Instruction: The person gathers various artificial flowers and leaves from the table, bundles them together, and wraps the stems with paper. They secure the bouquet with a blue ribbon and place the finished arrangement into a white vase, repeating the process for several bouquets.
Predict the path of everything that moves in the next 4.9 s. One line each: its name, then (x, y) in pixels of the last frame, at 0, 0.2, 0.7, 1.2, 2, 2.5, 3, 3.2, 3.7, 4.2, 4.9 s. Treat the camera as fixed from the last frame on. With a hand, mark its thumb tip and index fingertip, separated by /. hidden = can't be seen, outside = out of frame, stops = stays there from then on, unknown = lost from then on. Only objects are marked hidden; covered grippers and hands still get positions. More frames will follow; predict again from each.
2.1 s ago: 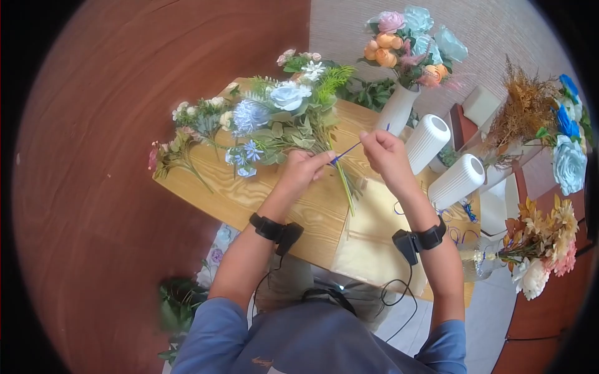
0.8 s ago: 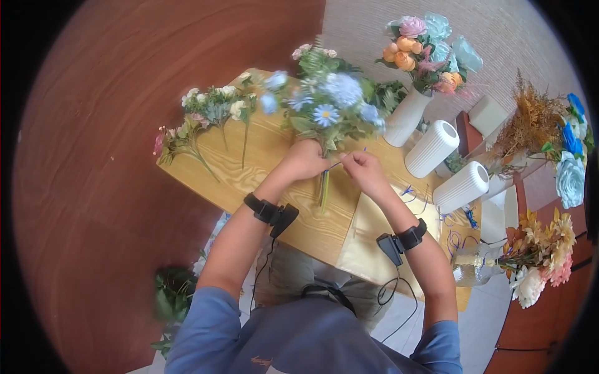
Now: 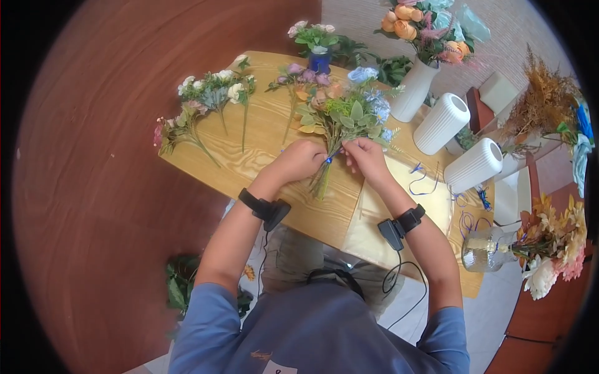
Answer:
blue ribbon: (329, 160) (331, 159) (330, 156) (327, 149) (344, 154) (347, 159) (349, 156) (343, 157) (343, 151) (340, 151) (336, 158)
left hand: (326, 156)/(320, 158) (327, 156)/(323, 157) (328, 156)/(327, 153) (331, 154)/(331, 150) (338, 154)/(337, 153) (339, 159)/(334, 163) (340, 158)/(338, 162) (335, 154)/(336, 157) (336, 154)/(332, 158) (334, 156)/(333, 158) (323, 159)/(323, 159)
right hand: (345, 143)/(346, 155) (345, 138)/(342, 149) (343, 138)/(340, 149) (345, 134)/(340, 141) (344, 138)/(348, 142) (342, 171)/(346, 168) (347, 160)/(350, 165) (351, 161)/(354, 165) (358, 145)/(356, 150) (354, 154)/(360, 161) (348, 158)/(352, 164)

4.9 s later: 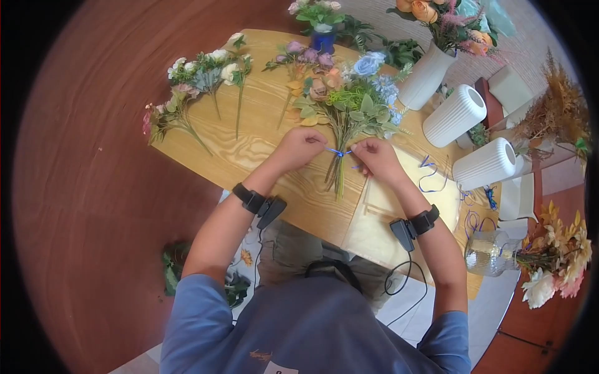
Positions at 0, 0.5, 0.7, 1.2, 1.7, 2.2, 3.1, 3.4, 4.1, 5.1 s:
blue and orange flower bouquet: (350, 103) (350, 103) (350, 103) (350, 103) (350, 103) (350, 103) (350, 103) (350, 103) (350, 103) (343, 90)
blue ribbon: (340, 153) (365, 166) (365, 166) (365, 166) (365, 166) (365, 166) (365, 166) hidden hidden (331, 144)
cream wrapping paper sheet: (419, 187) (419, 187) (419, 187) (419, 187) (425, 206) (439, 215) (475, 189) (456, 173) (434, 168) (449, 155)
curled blue ribbon: (431, 172) (431, 172) (431, 172) (431, 172) (449, 181) (498, 216) (467, 207) stops
left hand: (324, 149)/(324, 149) (360, 159)/(361, 150) (381, 204)/(380, 196) (395, 178)/(390, 171) (397, 177)/(392, 169) (414, 176)/(409, 167) (436, 128)/(430, 123) (410, 109)/(405, 105) (380, 109)/(378, 104) (337, 149)/(337, 155)
right hand: (352, 148)/(356, 156) (418, 160)/(426, 159) (423, 185)/(434, 181) (440, 198)/(440, 196) (444, 203)/(443, 201) (501, 217)/(501, 214) (474, 217)/(479, 215) (493, 202)/(500, 200) (489, 166)/(483, 154) (499, 172)/(493, 164)

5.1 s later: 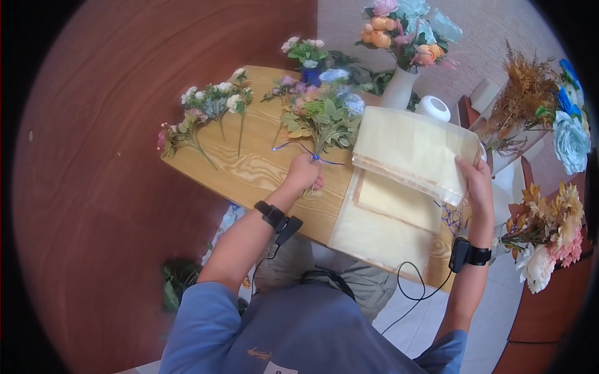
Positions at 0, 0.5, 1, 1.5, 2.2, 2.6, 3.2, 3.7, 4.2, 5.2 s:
blue and orange flower bouquet: (325, 114) (287, 65) (300, 64) (311, 51) (287, 19) (329, 41) (345, 42) (348, 44) (346, 44) (342, 52)
blue ribbon: (315, 157) (288, 114) (309, 118) (305, 105) (269, 78) (310, 93) (310, 92) (310, 95) (303, 95) (290, 88)
cream wrapping paper sheet: (412, 151) (398, 149) (369, 144) (357, 137) (334, 140) (377, 131) (375, 148) (368, 161) (333, 168) (327, 158)
left hand: (320, 160)/(321, 166) (297, 116)/(299, 122) (316, 120)/(321, 121) (312, 111)/(314, 115) (283, 83)/(292, 86) (321, 100)/(325, 104) (318, 99)/(317, 94) (320, 102)/(318, 93) (315, 105)/(312, 89) (312, 108)/(302, 89)
right hand: (460, 157)/(456, 153) (448, 154)/(443, 146) (417, 139)/(412, 135) (414, 111)/(418, 98) (367, 128)/(362, 124) (343, 112)/(337, 113) (335, 103)/(328, 107) (333, 99)/(324, 107) (320, 90)/(313, 104) (317, 100)/(311, 100)

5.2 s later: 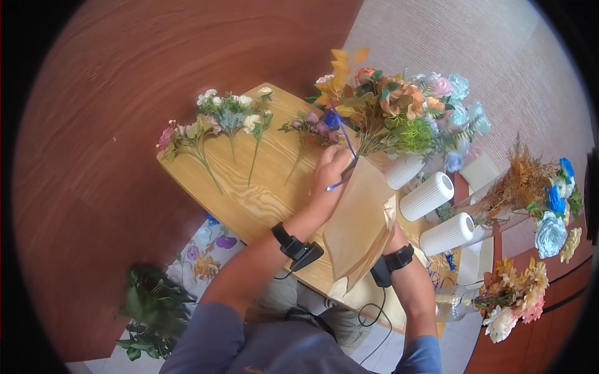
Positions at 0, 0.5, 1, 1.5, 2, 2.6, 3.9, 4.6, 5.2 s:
blue and orange flower bouquet: (388, 117) (385, 113) (371, 85) (354, 78) (368, 88) (372, 109) (368, 85) (372, 79) (388, 50)
blue ribbon: (350, 150) (349, 148) (327, 132) (319, 125) (340, 156) (354, 152) (326, 131) hidden hidden
cream wrapping paper sheet: (360, 224) (348, 216) (335, 216) (323, 202) (366, 210) (353, 212) (339, 192) (285, 145) (302, 103)
left hand: (356, 170)/(351, 148) (352, 187)/(346, 181) (343, 165)/(354, 165) (334, 158)/(349, 167) (344, 161)/(348, 164) (341, 168)/(343, 171) (337, 163)/(349, 163) (320, 140)/(343, 152) (343, 141)/(345, 139)
right hand: (361, 163)/(353, 160) (361, 157)/(354, 159) (357, 142)/(347, 144) (352, 137)/(338, 138) (355, 137)/(347, 146) (354, 151)/(355, 157) (352, 142)/(345, 148) (352, 128)/(342, 134) (365, 94)/(356, 99)

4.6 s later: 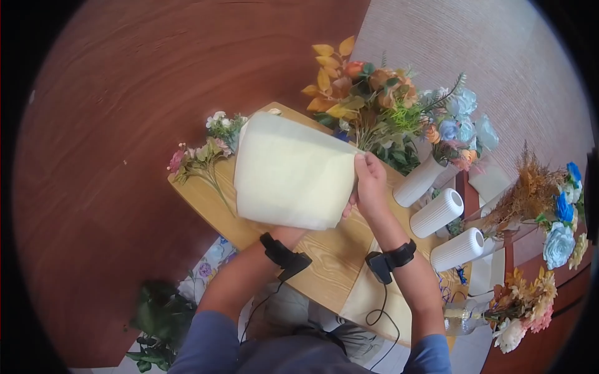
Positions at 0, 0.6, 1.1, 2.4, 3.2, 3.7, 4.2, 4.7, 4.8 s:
blue and orange flower bouquet: (379, 103) (394, 71) (383, 82) (342, 95) (318, 99) (287, 89) (282, 120) (289, 118) (290, 116)
blue ribbon: hidden hidden hidden hidden (363, 171) (352, 162) (335, 174) (327, 181) (328, 180)
cream wrapping paper sheet: (295, 173) (310, 129) (330, 146) (354, 192) (355, 154) (366, 160) (377, 169) (376, 183) (378, 183)
left hand: (329, 168)/(352, 179) (353, 168)/(354, 164) (341, 168)/(350, 176) (353, 152)/(349, 152) (340, 146)/(334, 147) (324, 129)/(321, 128) (321, 149)/(314, 155) stops
right hand: (361, 154)/(351, 160) (372, 118)/(364, 123) (367, 130)/(359, 136) (351, 158)/(352, 153) (340, 183)/(347, 176) (370, 182)/(353, 182) (374, 183)/(368, 173) (355, 196)/(366, 176) (356, 198)/(369, 177)

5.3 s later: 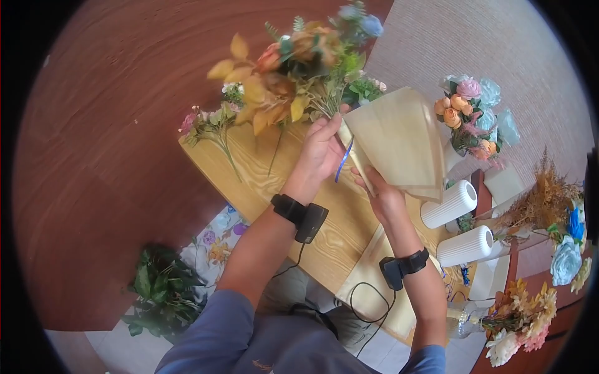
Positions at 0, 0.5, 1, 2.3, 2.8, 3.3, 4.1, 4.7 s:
blue and orange flower bouquet: (301, 75) (299, 82) (325, 78) (348, 89) (338, 98) (344, 95) (346, 103) (347, 100)
blue ribbon: (344, 157) (336, 156) (339, 178) hidden hidden hidden hidden hidden
cream wrapping paper sheet: (398, 142) (361, 154) (359, 191) (343, 198) (361, 212) (375, 196) (389, 192) (378, 191)
left hand: (335, 113)/(346, 107) (330, 112)/(338, 112) (350, 125)/(357, 125) (360, 138)/(363, 139) (360, 148)/(368, 144) (362, 144)/(375, 139) (367, 149)/(371, 145) (368, 151)/(371, 149)
right hand: (369, 167)/(368, 154) (373, 184)/(364, 167) (408, 148)/(369, 155) (362, 156)/(346, 171) (364, 167)/(351, 178) (368, 167)/(359, 175) (371, 180)/(368, 189) (366, 176)/(364, 183)

